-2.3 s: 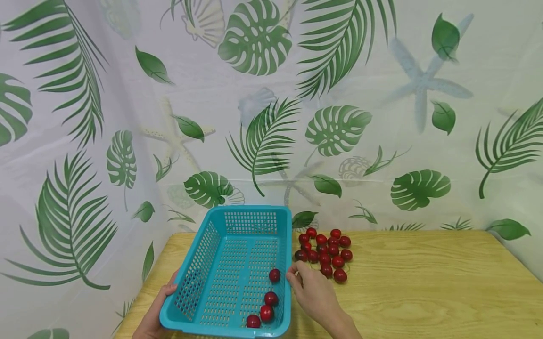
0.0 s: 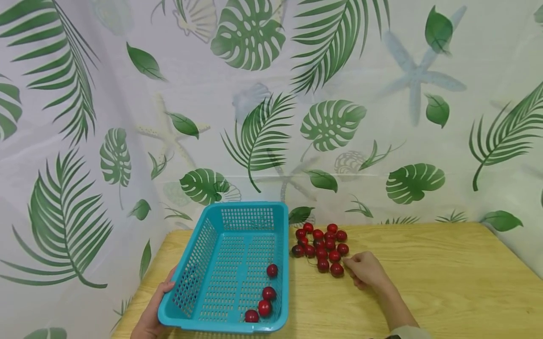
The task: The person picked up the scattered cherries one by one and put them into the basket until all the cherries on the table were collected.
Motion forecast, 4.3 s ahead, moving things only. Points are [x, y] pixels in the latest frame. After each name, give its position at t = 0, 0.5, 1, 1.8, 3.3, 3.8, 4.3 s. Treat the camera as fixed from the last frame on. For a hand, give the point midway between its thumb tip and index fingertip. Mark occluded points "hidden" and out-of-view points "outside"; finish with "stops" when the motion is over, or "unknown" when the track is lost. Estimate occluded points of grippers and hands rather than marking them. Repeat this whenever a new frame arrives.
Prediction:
dark red cherry: [337, 270] [339, 272] [342, 286] [334, 276] [263, 276] [258, 304] [242, 302]
right hand: [348, 258] [350, 260] [353, 271] [341, 257] [279, 271] [269, 283] [251, 286]

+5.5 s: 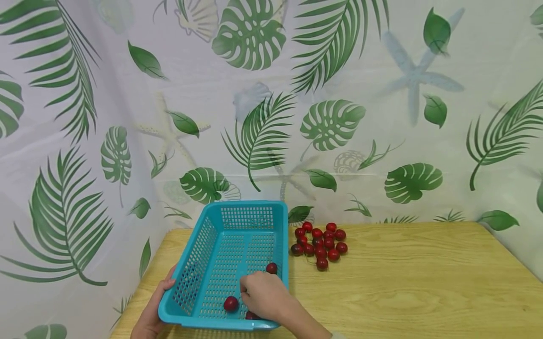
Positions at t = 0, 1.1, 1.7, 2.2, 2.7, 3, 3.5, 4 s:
right hand: [254, 285] [253, 261] [287, 252] [312, 246] [322, 255] [321, 261] [319, 265] [317, 262]

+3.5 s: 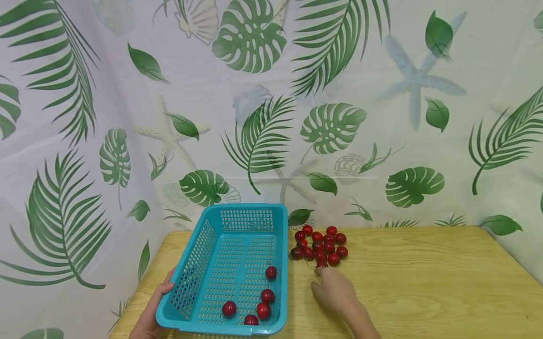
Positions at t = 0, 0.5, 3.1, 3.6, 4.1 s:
dark red cherry: [323, 268] [323, 268] hidden [293, 254] [261, 263]
right hand: [319, 269] [317, 266] [326, 253] [303, 244] [275, 246]

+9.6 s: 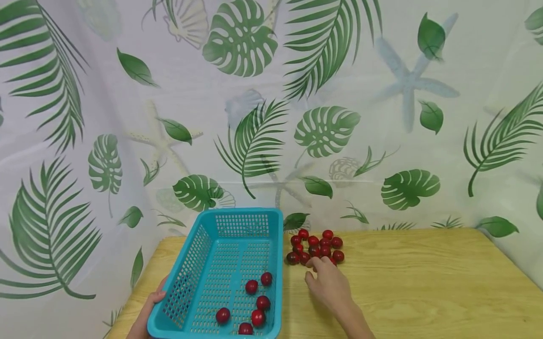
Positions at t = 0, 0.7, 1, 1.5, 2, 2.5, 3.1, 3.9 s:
dark red cherry: hidden [317, 262] [317, 262] [317, 262] [317, 262] [318, 263] [324, 278] [280, 258]
right hand: [312, 263] [316, 274] [319, 274] [331, 274] [333, 270] [335, 265] [328, 255] [304, 255]

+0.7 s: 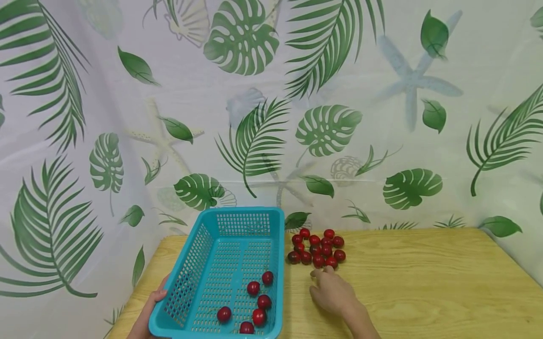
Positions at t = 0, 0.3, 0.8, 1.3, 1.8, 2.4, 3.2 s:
dark red cherry: [318, 262] [318, 262] [318, 262] [318, 262] [319, 263] [325, 278] [281, 258]
right hand: [317, 274] [320, 273] [332, 273] [334, 269] [336, 265] [329, 255] [305, 255]

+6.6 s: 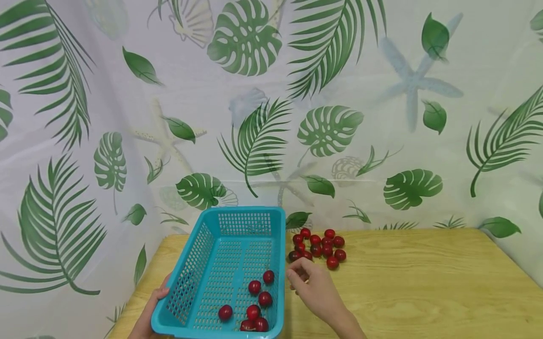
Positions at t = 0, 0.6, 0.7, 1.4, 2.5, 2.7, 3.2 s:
right hand: [295, 264] [331, 254] [337, 256] [340, 262] [342, 263] [338, 264] [335, 263]

